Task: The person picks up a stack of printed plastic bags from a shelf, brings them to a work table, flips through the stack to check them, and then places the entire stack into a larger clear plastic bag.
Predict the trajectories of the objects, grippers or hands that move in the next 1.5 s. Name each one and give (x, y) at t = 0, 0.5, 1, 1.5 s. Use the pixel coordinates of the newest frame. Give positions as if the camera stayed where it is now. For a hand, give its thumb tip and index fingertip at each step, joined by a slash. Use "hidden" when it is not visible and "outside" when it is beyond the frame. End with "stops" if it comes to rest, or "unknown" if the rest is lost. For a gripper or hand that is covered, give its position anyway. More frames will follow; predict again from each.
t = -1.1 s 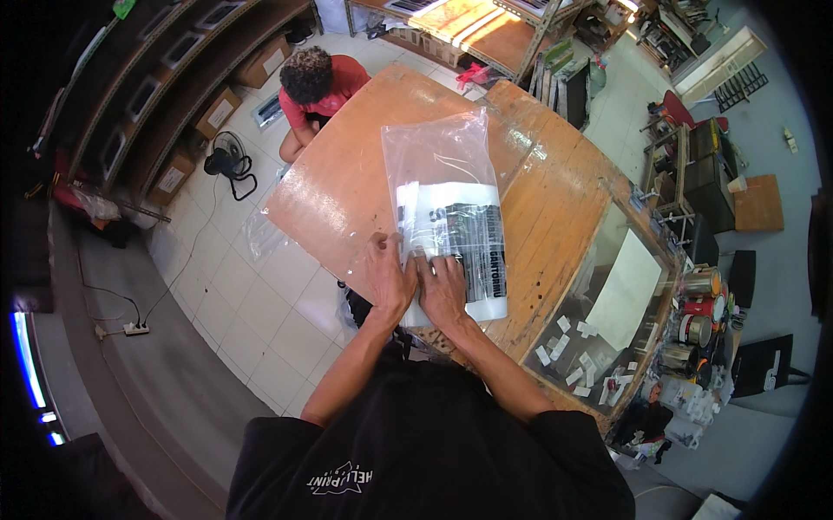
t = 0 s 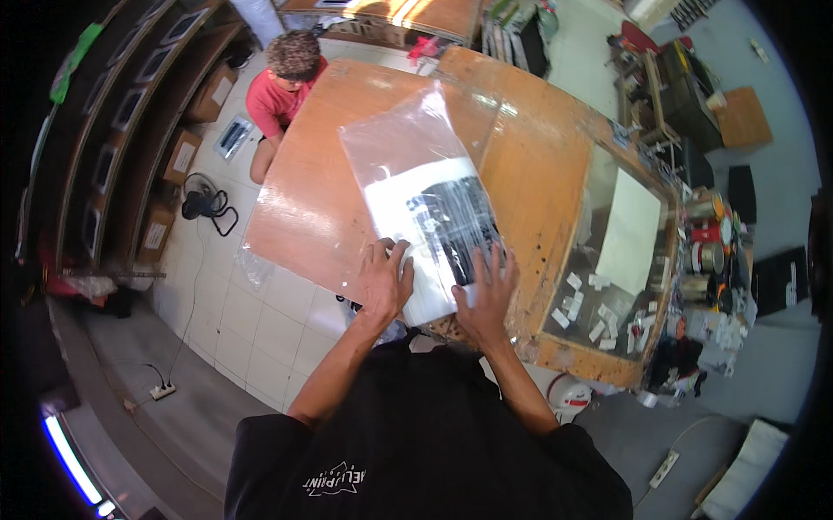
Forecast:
left hand: (405, 262)/(404, 249) (409, 238)/(398, 244) (417, 239)/(409, 232) (394, 247)/(392, 237)
right hand: (462, 285)/(475, 255) (489, 292)/(457, 300) (486, 286)/(459, 285) (476, 275)/(468, 259)

